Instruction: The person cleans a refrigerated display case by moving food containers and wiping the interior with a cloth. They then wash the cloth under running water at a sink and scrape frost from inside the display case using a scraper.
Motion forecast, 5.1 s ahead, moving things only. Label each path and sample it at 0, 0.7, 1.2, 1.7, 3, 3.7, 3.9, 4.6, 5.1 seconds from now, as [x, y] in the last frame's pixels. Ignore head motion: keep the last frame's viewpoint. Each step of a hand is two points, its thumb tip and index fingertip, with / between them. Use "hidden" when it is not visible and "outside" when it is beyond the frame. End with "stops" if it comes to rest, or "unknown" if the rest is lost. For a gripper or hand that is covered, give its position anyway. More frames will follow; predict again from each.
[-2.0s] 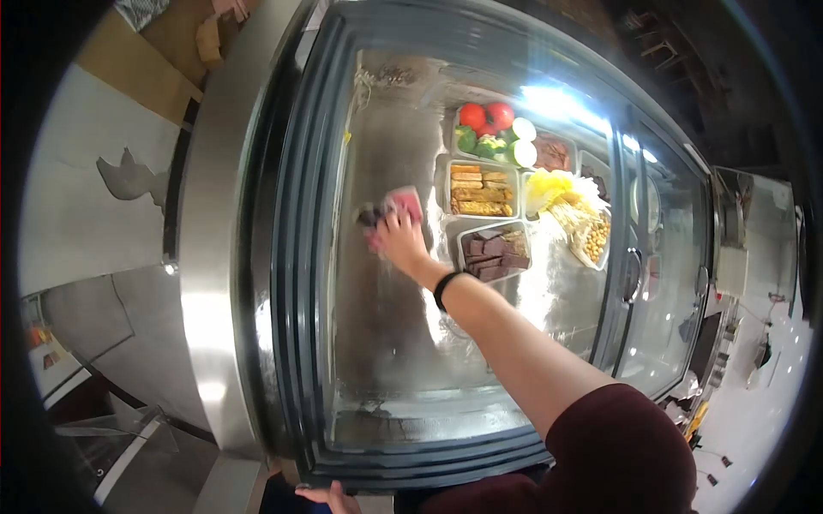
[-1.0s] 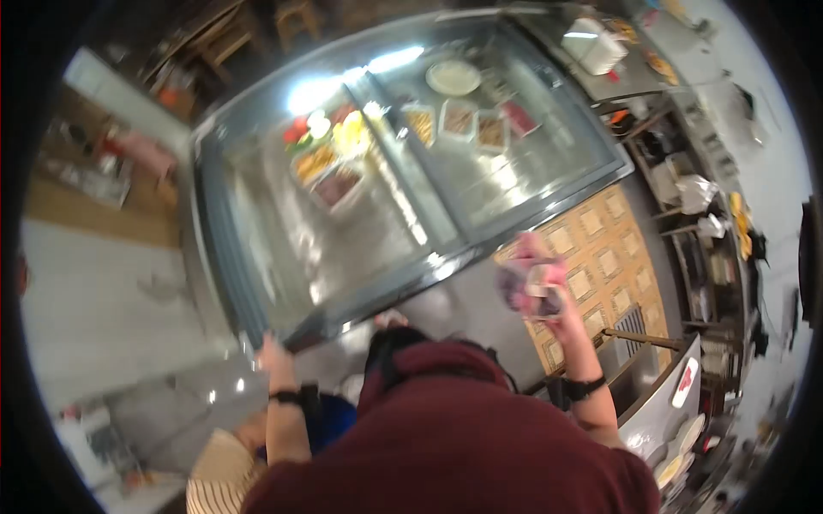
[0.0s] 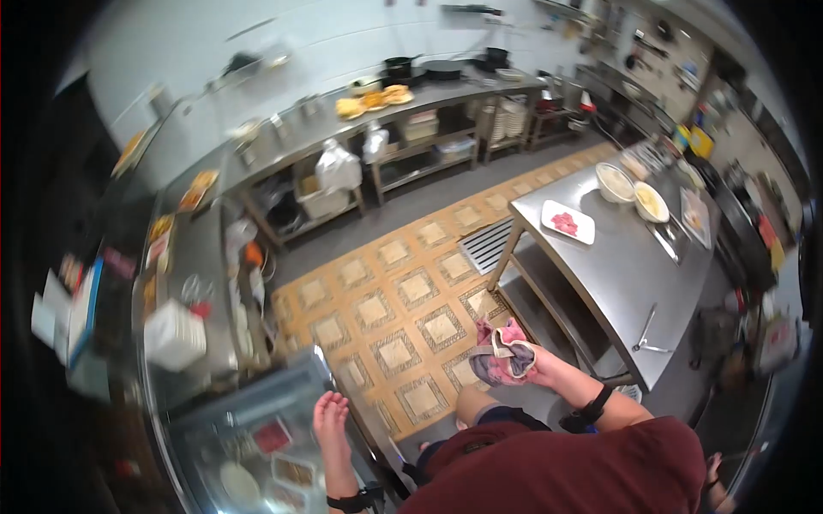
pink and gray cloth: [502, 353] [488, 140] [526, 107] [565, 80] [633, 82] [657, 95] [656, 102] [658, 104] [660, 110]
left hand: [331, 404]/[330, 395] [365, 148]/[366, 152] [465, 80]/[466, 83] [509, 61]/[509, 64] [633, 80]/[634, 83] [655, 85]/[655, 87] [656, 93]/[656, 94] [658, 102]/[658, 104] [660, 109]/[659, 112]
right hand: [513, 339]/[498, 348] [498, 135]/[488, 138] [537, 106]/[530, 106] [569, 80]/[566, 80] [635, 82]/[632, 81] [662, 102]/[660, 103] stops

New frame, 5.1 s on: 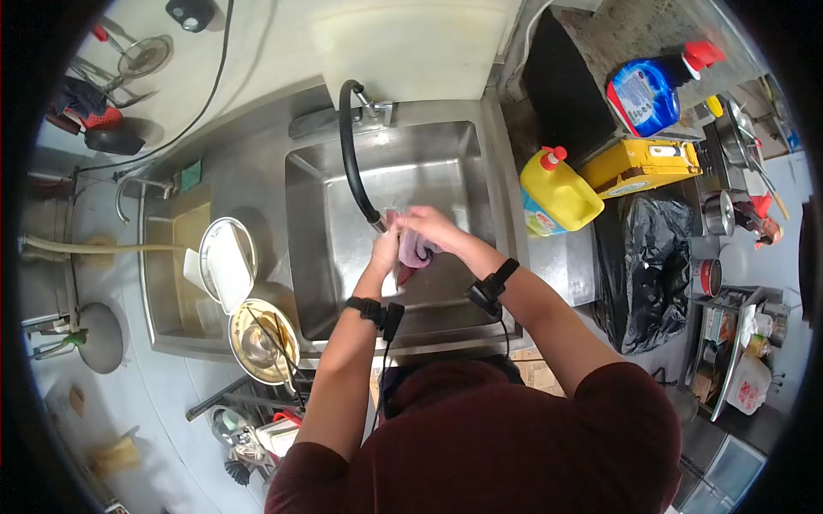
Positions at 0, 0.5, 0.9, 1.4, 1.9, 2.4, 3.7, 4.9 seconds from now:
pink and gray cloth: [411, 248] [401, 248] [393, 258] [428, 243] [410, 227] [366, 246] [403, 247] [406, 259]
left hand: [400, 216]/[405, 223] [388, 218]/[395, 218] [384, 232]/[388, 234] [379, 214]/[402, 210] [403, 216]/[418, 210] [328, 218]/[346, 221] [364, 230]/[393, 227] [380, 244]/[382, 235]
right hand: [401, 213]/[402, 218] [392, 223]/[394, 219] [392, 223]/[392, 229] [385, 231]/[388, 229] [401, 205]/[400, 209] [380, 262]/[380, 239] [416, 245]/[415, 235] [417, 247]/[421, 241]

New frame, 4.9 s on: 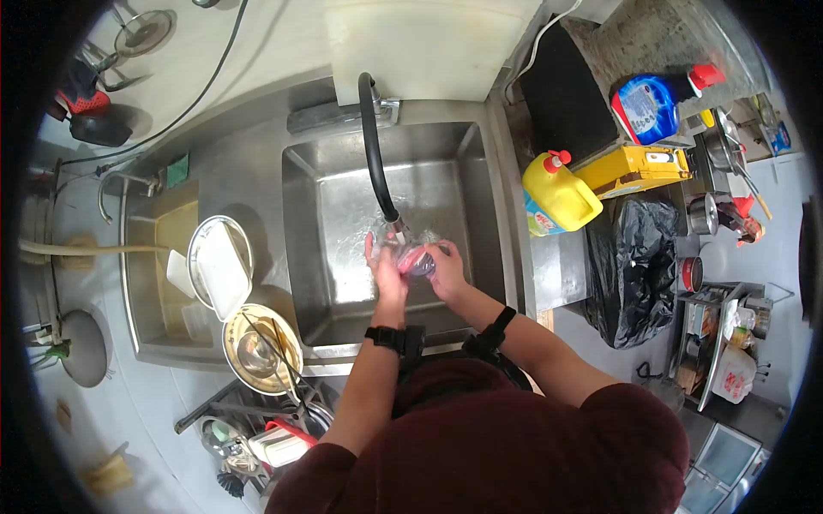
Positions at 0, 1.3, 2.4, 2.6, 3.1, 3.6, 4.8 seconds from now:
pink and gray cloth: [415, 260] [424, 267] hidden hidden outside outside outside
left hand: [389, 244]/[391, 235] [471, 273]/[471, 272] outside outside outside outside outside
right hand: [427, 247]/[430, 241] [400, 248]/[399, 236] [370, 487]/[360, 467] outside/[342, 508] outside outside outside

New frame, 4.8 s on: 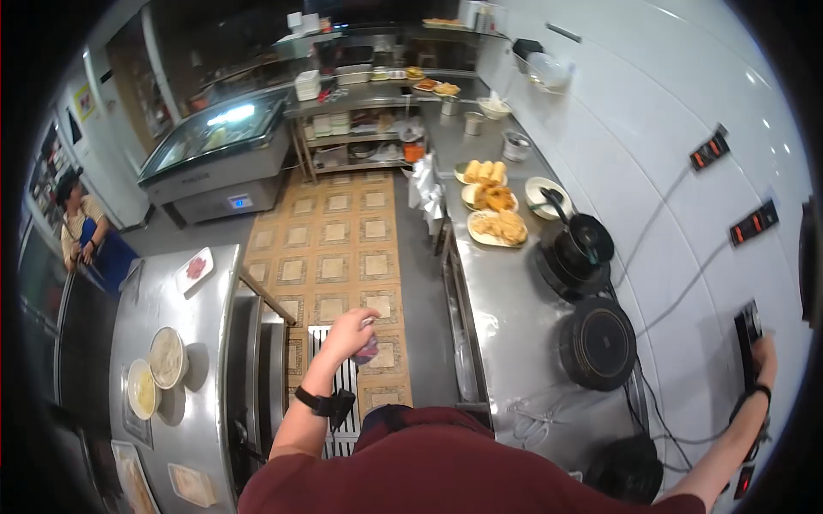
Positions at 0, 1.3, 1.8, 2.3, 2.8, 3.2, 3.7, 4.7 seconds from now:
pink and gray cloth: [365, 346] [233, 188] [173, 187] [146, 169] [105, 177] [98, 181] [97, 192] [159, 123]
small black-handled knife: hidden [289, 149] [199, 150] [170, 151] [121, 172] [116, 176] [122, 161] [173, 145]
left hand: [368, 327]/[375, 315] [219, 186]/[220, 186] [164, 192]/[169, 189] [135, 173]/[144, 172] [102, 178]/[106, 175] [95, 181]/[98, 179] [95, 191]/[98, 191] [161, 119]/[162, 122]
right hand: [757, 344]/[757, 350] [294, 146]/[295, 147] [207, 147]/[205, 148] [173, 148]/[174, 150] [123, 171]/[123, 173] [116, 177]/[117, 178] [121, 163]/[122, 164] [172, 145]/[173, 147]

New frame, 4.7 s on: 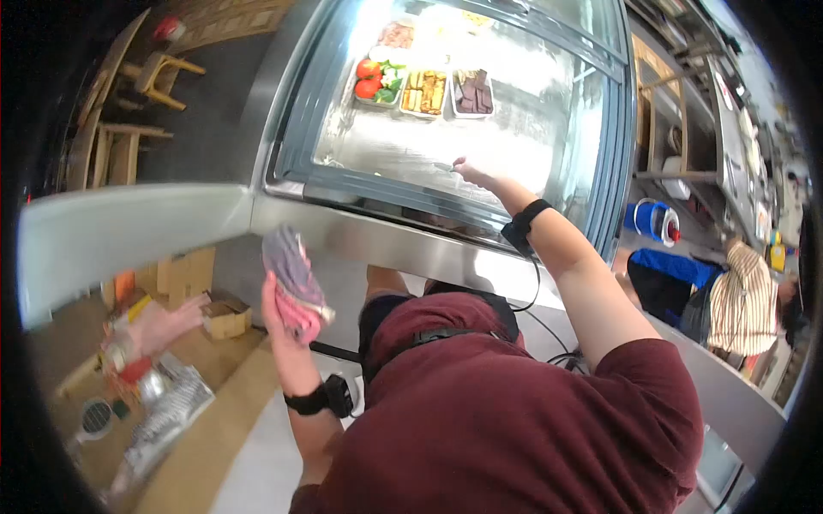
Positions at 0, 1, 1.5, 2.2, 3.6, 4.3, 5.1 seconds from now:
pink and gray cloth: [296, 283] [285, 106] [284, 108] [284, 108] [285, 110] [285, 112] [291, 107]
small black-handled knife: [446, 167] [381, 174] [401, 177] hidden [326, 147] [336, 131] [342, 135]
left hand: [269, 272]/[291, 256] [271, 90]/[294, 92] [271, 93]/[293, 95] [270, 93]/[292, 97] [270, 94]/[292, 99] [272, 95]/[294, 101] [281, 89]/[300, 97]
right hand: [458, 168]/[453, 168] [390, 176]/[390, 182] [406, 180]/[408, 186] [337, 167]/[338, 172] [315, 150]/[316, 159] [332, 135]/[328, 142] [336, 135]/[336, 141]

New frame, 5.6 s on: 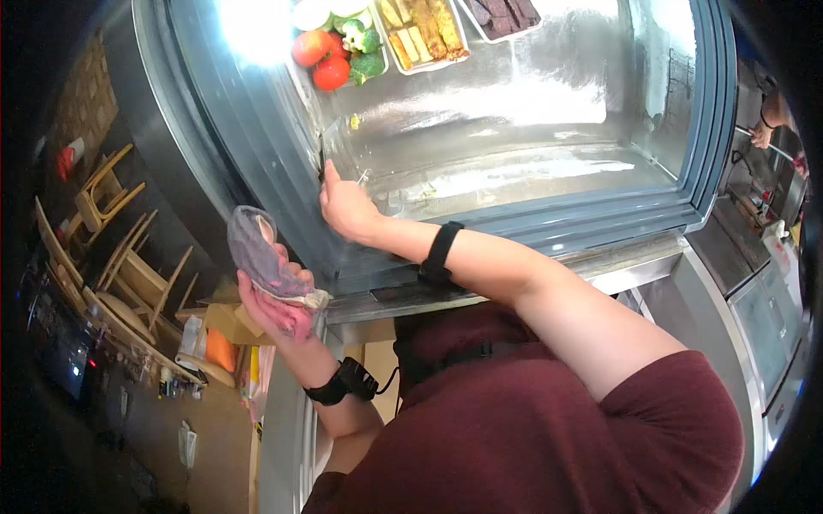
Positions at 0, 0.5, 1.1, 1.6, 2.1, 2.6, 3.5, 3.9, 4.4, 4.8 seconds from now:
pink and gray cloth: [273, 272] [274, 271] [268, 269] [272, 265] [276, 252] stops
small black-handled knife: [321, 154] [357, 169] [389, 109] [382, 119] [364, 110] [370, 101] [366, 111] [369, 117] [376, 107] [372, 130]
left hand: [238, 276]/[264, 238] [237, 269]/[267, 235] [230, 272]/[260, 236] [237, 268]/[265, 233] [257, 261]/[260, 235] [252, 258]/[261, 234] [263, 263]/[253, 239] [252, 257]/[255, 233] [261, 261]/[251, 238] [254, 263]/[261, 241]
right hand: [327, 188]/[336, 171] [366, 196]/[372, 195] [407, 122]/[388, 118] [391, 126]/[396, 124] [372, 117]/[387, 122] [376, 110]/[387, 110] [374, 113]/[384, 114] [377, 120]/[387, 118] [388, 116]/[400, 117] [372, 129]/[385, 132]

